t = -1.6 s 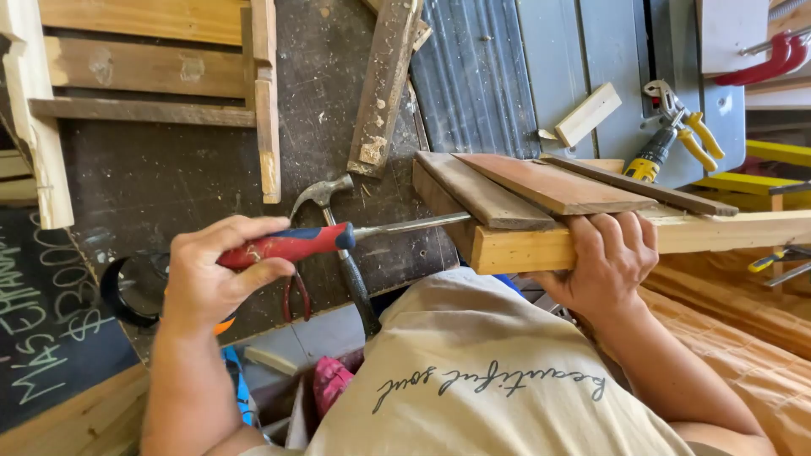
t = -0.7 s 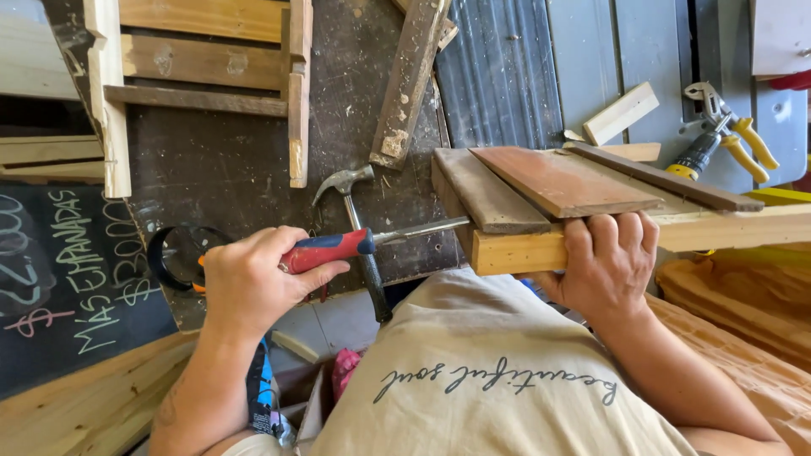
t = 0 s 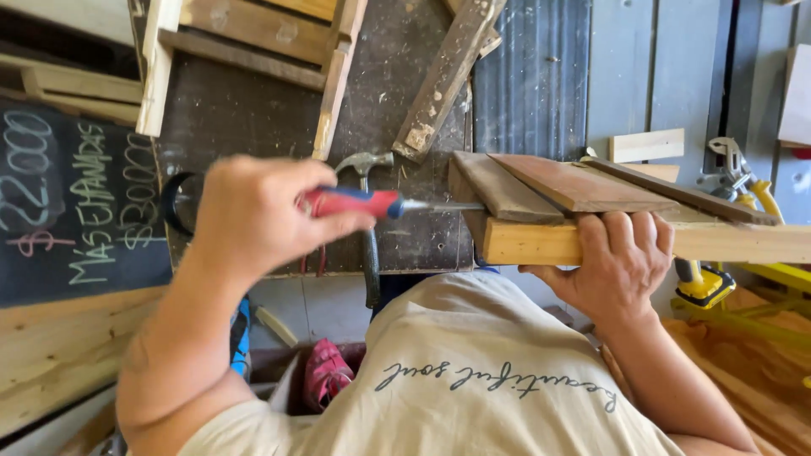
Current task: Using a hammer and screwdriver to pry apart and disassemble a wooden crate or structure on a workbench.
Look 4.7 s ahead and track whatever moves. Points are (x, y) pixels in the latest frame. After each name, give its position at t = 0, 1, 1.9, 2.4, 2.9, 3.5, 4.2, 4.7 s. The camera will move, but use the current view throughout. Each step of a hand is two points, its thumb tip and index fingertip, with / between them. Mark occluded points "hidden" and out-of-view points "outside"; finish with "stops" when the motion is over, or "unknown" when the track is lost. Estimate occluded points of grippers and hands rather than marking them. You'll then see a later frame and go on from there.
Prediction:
red and blue handled chisel: (378, 204) (352, 133) (367, 129) (371, 134) (365, 148) (326, 170) (334, 166) (351, 133)
wooden box frame with slats and panel: (577, 200) (553, 171) (564, 170) (583, 184) (611, 197) (620, 192) (604, 181) (580, 187)
long notched pine board: (659, 242) (669, 194) (672, 203) (648, 216) (699, 227) (699, 218) (679, 210) (673, 215)
left hand: (372, 223)/(325, 207) (270, 104)/(269, 90) (290, 84)/(322, 95) (312, 92)/(314, 108) (351, 177)/(319, 147) (307, 194)/(233, 179) (321, 190)/(276, 170) (361, 155)/(282, 115)
right hand: (520, 264)/(585, 226) (517, 206)/(607, 191) (527, 196)/(599, 186) (673, 175)/(739, 148) (568, 227)/(626, 186) (536, 222)/(597, 176) (508, 207)/(576, 180) (503, 213)/(578, 194)

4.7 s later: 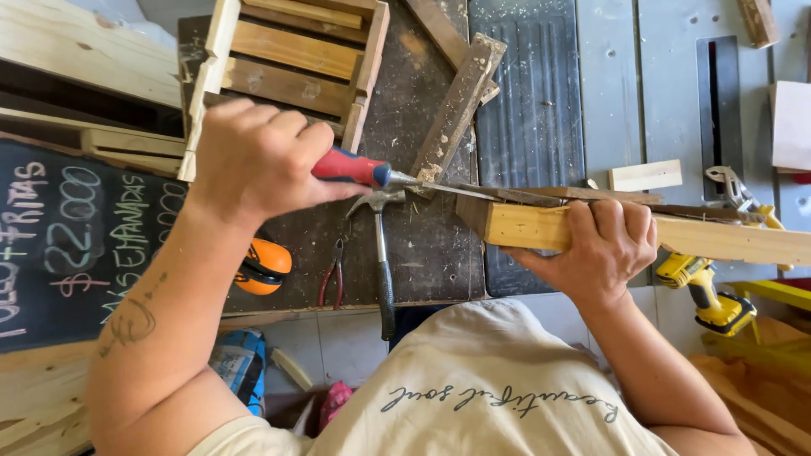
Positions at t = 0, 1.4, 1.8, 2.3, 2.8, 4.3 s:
red and blue handled chisel: (365, 171) (387, 210) (439, 243) (457, 284) (377, 244) (373, 248)
wooden box frame with slats and panel: (570, 212) (633, 214) (631, 217) (636, 225) (600, 217) (581, 211)
long notched pine board: (659, 234) (692, 236) (705, 240) (714, 248) (683, 246) (653, 213)
left hand: (374, 190)/(307, 158) (392, 220)/(300, 252) (430, 253)/(371, 294) (461, 306)/(400, 349) (382, 270)/(364, 283) (372, 276)/(362, 294)
right hand: (505, 239)/(572, 219) (552, 244)/(553, 230) (571, 254)/(608, 207) (597, 222)/(637, 220) (602, 188)/(647, 201) (700, 179)/(760, 216)

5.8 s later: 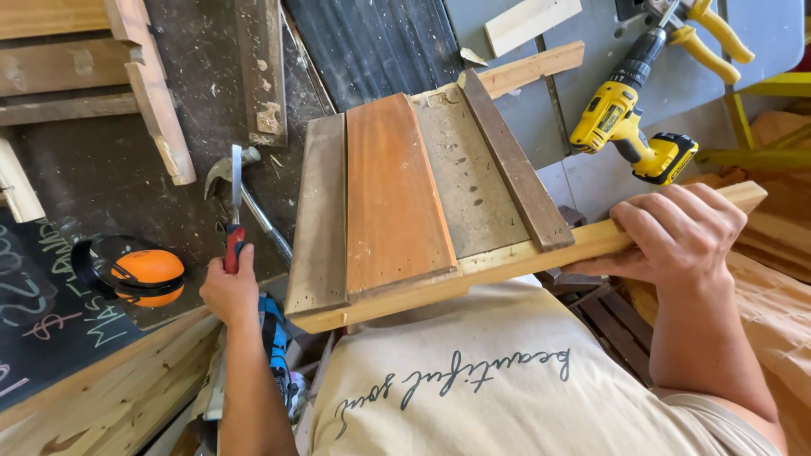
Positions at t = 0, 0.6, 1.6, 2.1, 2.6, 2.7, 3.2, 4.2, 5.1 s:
red and blue handled chisel: (236, 231) (222, 229) (227, 240) (231, 220) (228, 223) (214, 233) (222, 266) stops
wooden box frame with slats and panel: (412, 196) (389, 100) (382, 74) (385, 81) (336, 137) (334, 141) (399, 168) (392, 108) (245, 227)
long notched pine board: (526, 257) (479, 69) (463, 1) (469, 14) (293, 76) (284, 100) (287, 128) (169, 103) outside
claw hammer with black grip: (261, 218) (261, 218) (261, 218) (261, 218) (261, 218) (261, 218) (261, 218) (261, 218) (172, 255)
left hand: (247, 247)/(239, 271) (234, 247)/(233, 271) (241, 255)/(252, 267) (256, 233)/(250, 248) (250, 229)/(231, 234) (242, 226)/(227, 225) (222, 321)/(128, 200) outside (225, 307)/(217, 289)
right hand: (565, 270)/(624, 220) (549, 88)/(626, 23) (543, 10)/outside (552, 23)/outside (348, 103)/(454, 14) (343, 112)/(437, 25) (293, 248)/(316, 198) outside outside

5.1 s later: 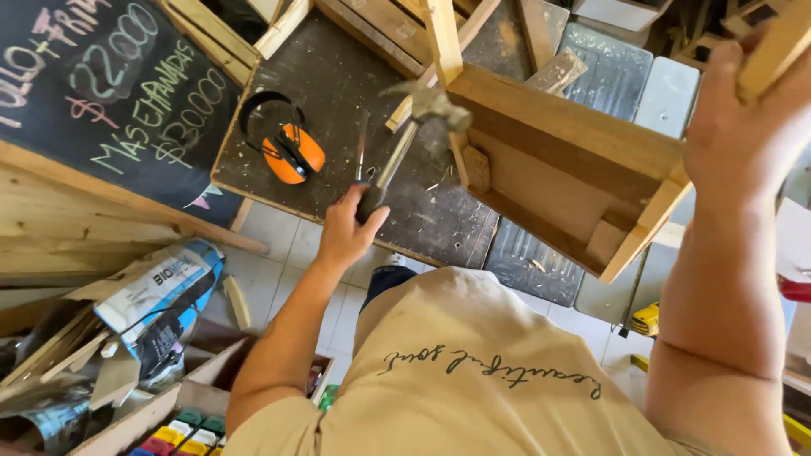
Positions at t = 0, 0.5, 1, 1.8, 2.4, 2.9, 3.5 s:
wooden box frame with slats and panel: (564, 171) hidden hidden (554, 173) (580, 169) (592, 163) (609, 182)
long notched pine board: (442, 38) hidden hidden (411, 44) (429, 54) (434, 68) (465, 97)
claw hammer with black grip: (399, 152) (392, 88) (399, 80) (394, 97) (438, 95) (448, 98) (420, 95)
left hand: (387, 212)/(378, 198) (380, 153)/(356, 127) (364, 121)/(357, 98) (366, 137)/(351, 115) (404, 135)/(386, 129) (405, 134)/(390, 121) (396, 124)/(381, 106)

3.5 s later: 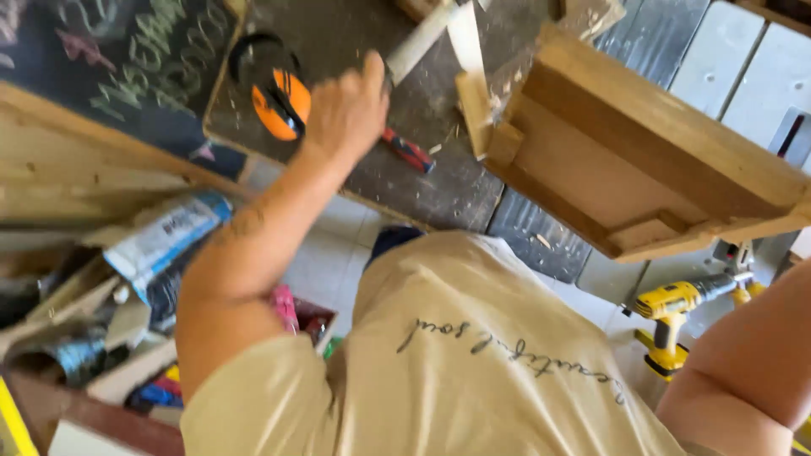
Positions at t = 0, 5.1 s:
long notched pine board: (466, 51) (360, 236)
claw hammer with black grip: (412, 48) (369, 150)
left hand: (384, 83)/(367, 61) (276, 251)/(269, 245)

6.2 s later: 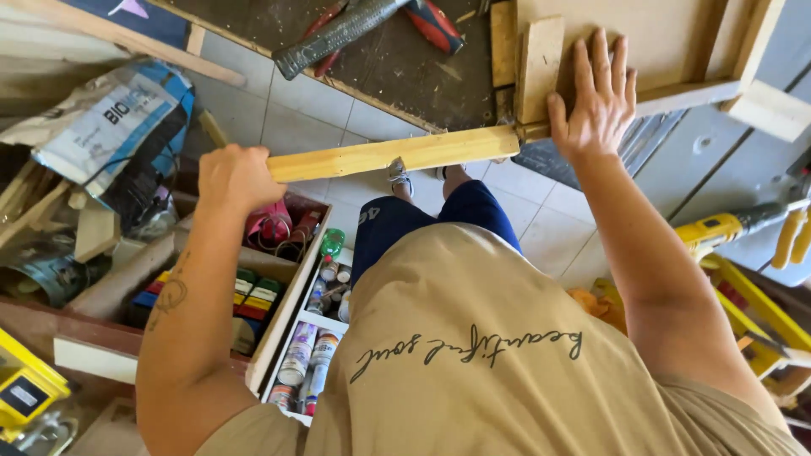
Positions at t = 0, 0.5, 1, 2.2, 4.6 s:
wooden box frame with slats and panel: (634, 48) (637, 55) (636, 58) (625, 10) outside
long notched pine board: (374, 156) (394, 190) (423, 221) outside hidden
left hand: (282, 187)/(262, 181) (321, 238)/(295, 234) (367, 310)/(337, 308) (25, 166)/outside outside
right hand: (553, 94)/(579, 41) (554, 87)/(587, 33) (553, 83)/(588, 31) (518, 103)/(564, 48) (751, 79)/(782, 63)

